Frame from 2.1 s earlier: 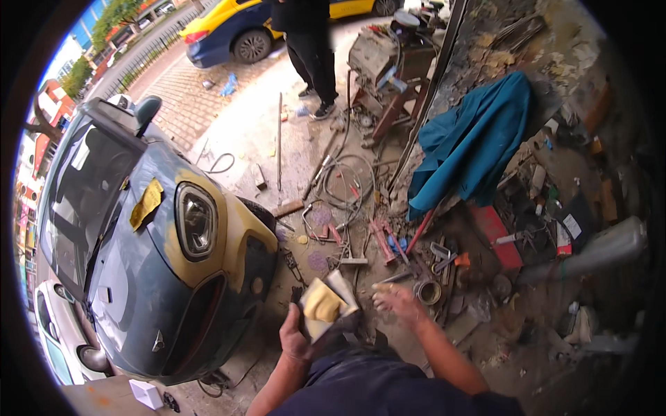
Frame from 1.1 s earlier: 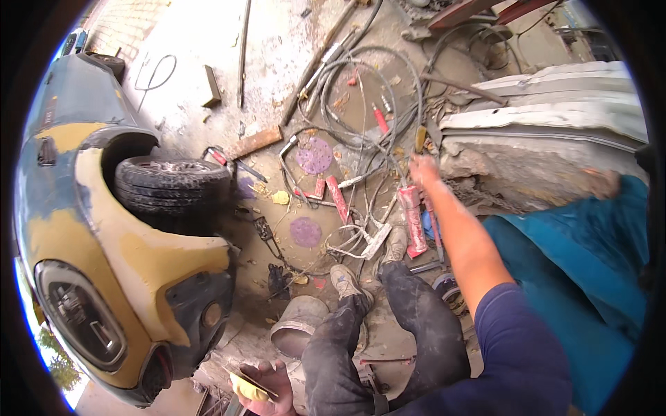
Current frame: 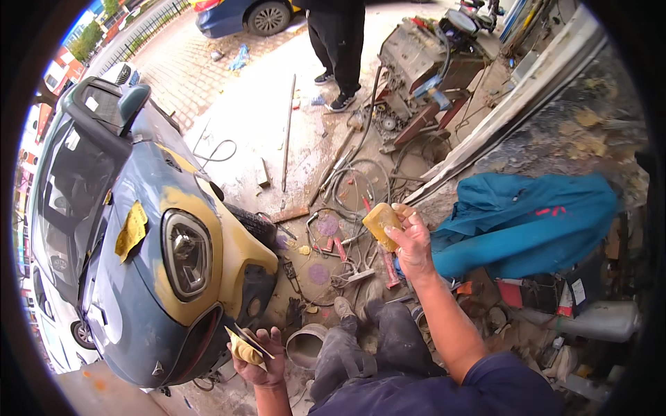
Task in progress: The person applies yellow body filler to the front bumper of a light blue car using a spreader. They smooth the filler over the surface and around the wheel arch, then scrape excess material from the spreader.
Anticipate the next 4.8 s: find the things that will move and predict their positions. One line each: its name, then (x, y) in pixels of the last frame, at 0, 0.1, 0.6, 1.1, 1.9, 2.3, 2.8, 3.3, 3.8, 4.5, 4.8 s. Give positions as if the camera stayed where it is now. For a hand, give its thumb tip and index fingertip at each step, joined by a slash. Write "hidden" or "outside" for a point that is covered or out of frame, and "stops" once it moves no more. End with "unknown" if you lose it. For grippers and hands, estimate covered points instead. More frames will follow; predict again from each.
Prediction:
yellow plastic spreader: (383, 225) (382, 238) (373, 348) (391, 355) (335, 398) (299, 407) outside outside (181, 407) (142, 385) (130, 387)
metal plate with yellow filler: (245, 348) (237, 360) outside outside outside outside outside outside outside (104, 401) (93, 384)
flat steel scraper blade: (255, 341) (246, 352) outside outside outside outside outside outside outside (103, 396) (93, 381)
left hand: (227, 344)/(236, 331) (220, 357)/(226, 345) outside outside outside outside outside outside outside (101, 402)/(100, 396) (87, 381)/(88, 378)
right hand: (390, 231)/(393, 211) (389, 249)/(388, 217) (397, 332)/(342, 321) (386, 356)/(381, 348) (333, 398)/(324, 388) (294, 406)/(277, 399) outside outside (177, 401)/(179, 398) (143, 381)/(145, 378) (133, 383)/(134, 380)

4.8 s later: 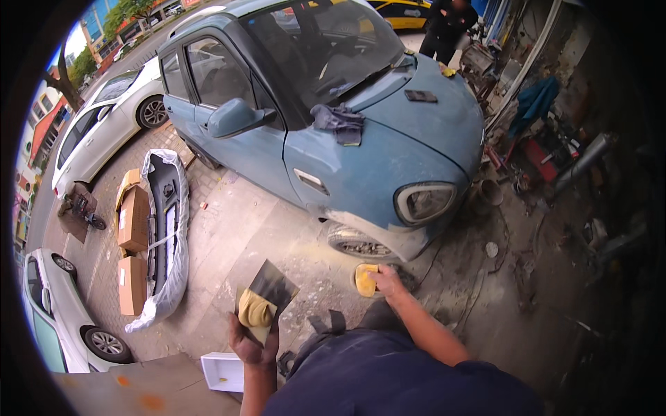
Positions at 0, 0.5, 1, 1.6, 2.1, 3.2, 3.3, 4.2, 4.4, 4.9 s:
yellow plastic spreader: (366, 280) (387, 275) (399, 152) stops
metal plate with yellow filler: (256, 312) (252, 294) (265, 271) (327, 216) (310, 200) (310, 177) (311, 178) (307, 212) (302, 210) (308, 216)
flat steel scraper blade: (274, 288) (275, 274) (287, 249) (380, 216) (336, 200) (313, 207) (311, 216) (326, 203) (326, 210) (345, 210)
left hand: (223, 314)/(243, 292) (223, 291)/(247, 272) (235, 268)/(261, 248) (295, 200)/(325, 197) (279, 188)/(309, 192) (288, 189)/(310, 177) (289, 188)/(311, 179) (276, 196)/(303, 195) (271, 193)/(299, 193) (280, 198)/(304, 202)
right hand: (367, 273)/(363, 271) (393, 266)/(389, 265) (371, 199)/(364, 199) (394, 215)/(392, 204) (342, 216)/(335, 191) (321, 220)/(313, 196) (319, 228)/(309, 206) (327, 216)/(322, 186) (333, 226)/(324, 196) (344, 222)/(344, 204)

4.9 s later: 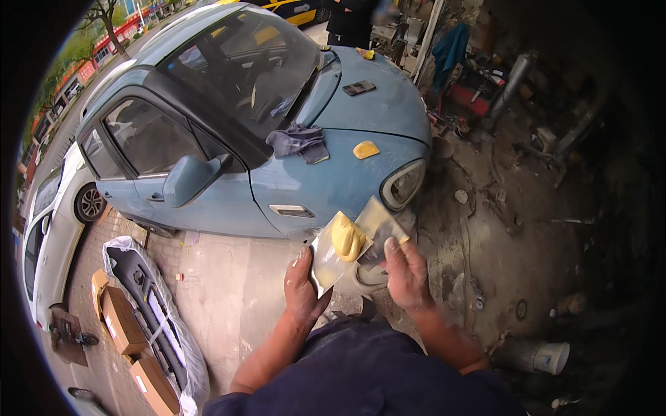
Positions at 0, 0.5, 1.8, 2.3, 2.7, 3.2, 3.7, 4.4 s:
metal plate with yellow filler: (337, 250) (307, 268) (388, 225) (363, 174) (352, 156) (341, 139) (352, 136) (368, 133)
flat steel scraper blade: (381, 230) (393, 288) (414, 251) (422, 246) (412, 222) (409, 216) (408, 215) (414, 211)
left hand: (301, 246)/(324, 238) (276, 265)/(297, 255) (372, 220)/(385, 216) (347, 159)/(356, 161) (338, 140)/(345, 141) (338, 141)/(335, 133) unknown
right hand: (387, 242)/(375, 224) (408, 280)/(399, 275) (418, 266)/(412, 251) (427, 244)/(423, 238) (415, 225)/(413, 215) (412, 223)/(411, 211) (404, 229)/(406, 216) (419, 218)/(417, 209)

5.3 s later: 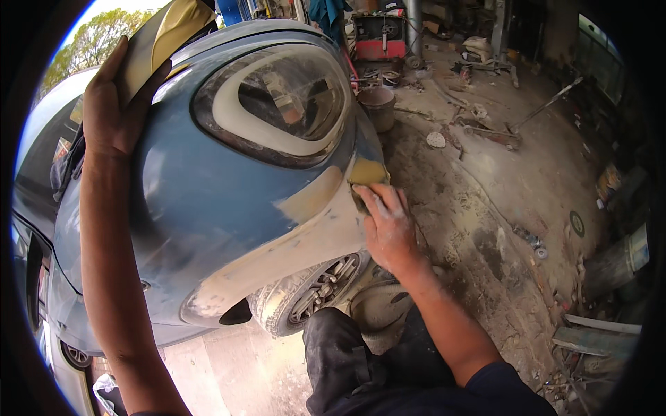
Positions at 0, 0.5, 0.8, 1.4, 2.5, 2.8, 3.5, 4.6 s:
flat steel scraper blade: (364, 193) (370, 220) (356, 198) (378, 227) (363, 180) (393, 205) (374, 164) (397, 164)
left hand: (138, 52)/(137, 38) (130, 46)/(142, 38) (125, 43)/(144, 35) (122, 47)/(136, 38) stops
right hand: (372, 216)/(360, 187) (381, 234)/(357, 221) (368, 215)/(339, 212) (385, 238)/(363, 238) (386, 193)/(353, 188) (411, 210)/(382, 208) (392, 165)/(366, 161) (400, 169)/(392, 158)

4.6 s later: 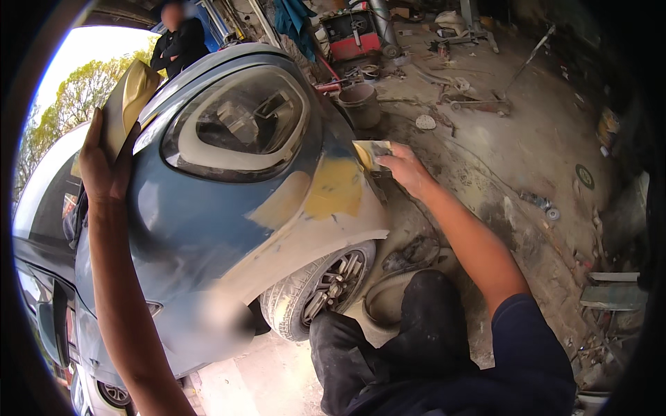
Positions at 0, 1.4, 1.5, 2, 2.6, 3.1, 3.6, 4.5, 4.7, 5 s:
flat steel scraper blade: (374, 155) (366, 191) (360, 196) (372, 195) (357, 186) (321, 234) (350, 154) (307, 249) (363, 208) (376, 185)
left hand: (97, 116)/(110, 103) (105, 114)/(108, 101) (113, 115)/(108, 100) (122, 118)/(108, 101) (108, 106)/(116, 94) (130, 114)/(110, 96) (103, 105)/(118, 88) (128, 113)/(112, 95) (111, 111)/(113, 97) (117, 112)/(111, 98)
right hand: (377, 159)/(368, 150) (366, 212)/(367, 181) (362, 219)/(361, 187) (374, 218)/(374, 197) (361, 205)/(355, 173) (336, 249)/(322, 213) (365, 169)/(346, 149) (326, 264)/(306, 235) (368, 229)/(361, 203) (380, 198)/(377, 175)

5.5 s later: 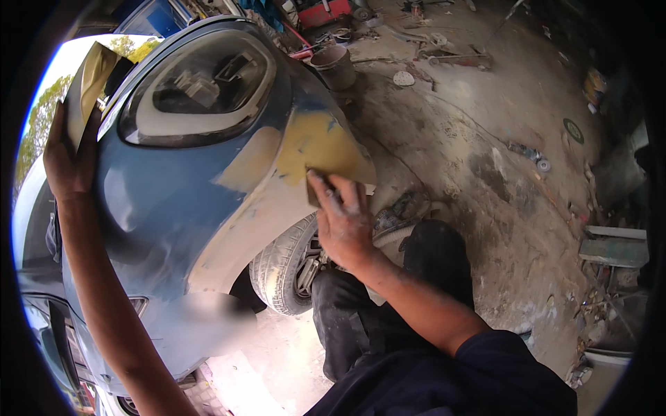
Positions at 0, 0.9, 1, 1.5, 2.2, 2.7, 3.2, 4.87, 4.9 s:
metal plate with yellow filler: (88, 88) (81, 95) (81, 96) (78, 102) (77, 99) (80, 94) (83, 90) (67, 101) (67, 101)
flat steel scraper blade: (315, 187) (354, 164) (350, 173) (371, 182) (361, 213) (366, 167) (355, 206) (370, 177) (369, 179)
left hand: (93, 114)/(65, 104) (87, 117)/(60, 107) (86, 117)/(59, 107) (85, 122)/(59, 111) (82, 119)/(61, 108) (87, 117)/(59, 108) (88, 112)/(61, 100) (78, 126)/(52, 112) (78, 126)/(51, 112)
right hand: (327, 208)/(315, 174) (361, 182)/(355, 157) (357, 191)/(352, 164) (377, 196)/(372, 174) (368, 220)/(364, 200) (369, 177)/(365, 159) (361, 219)/(355, 194) (372, 192)/(367, 169) (371, 194)/(367, 171)

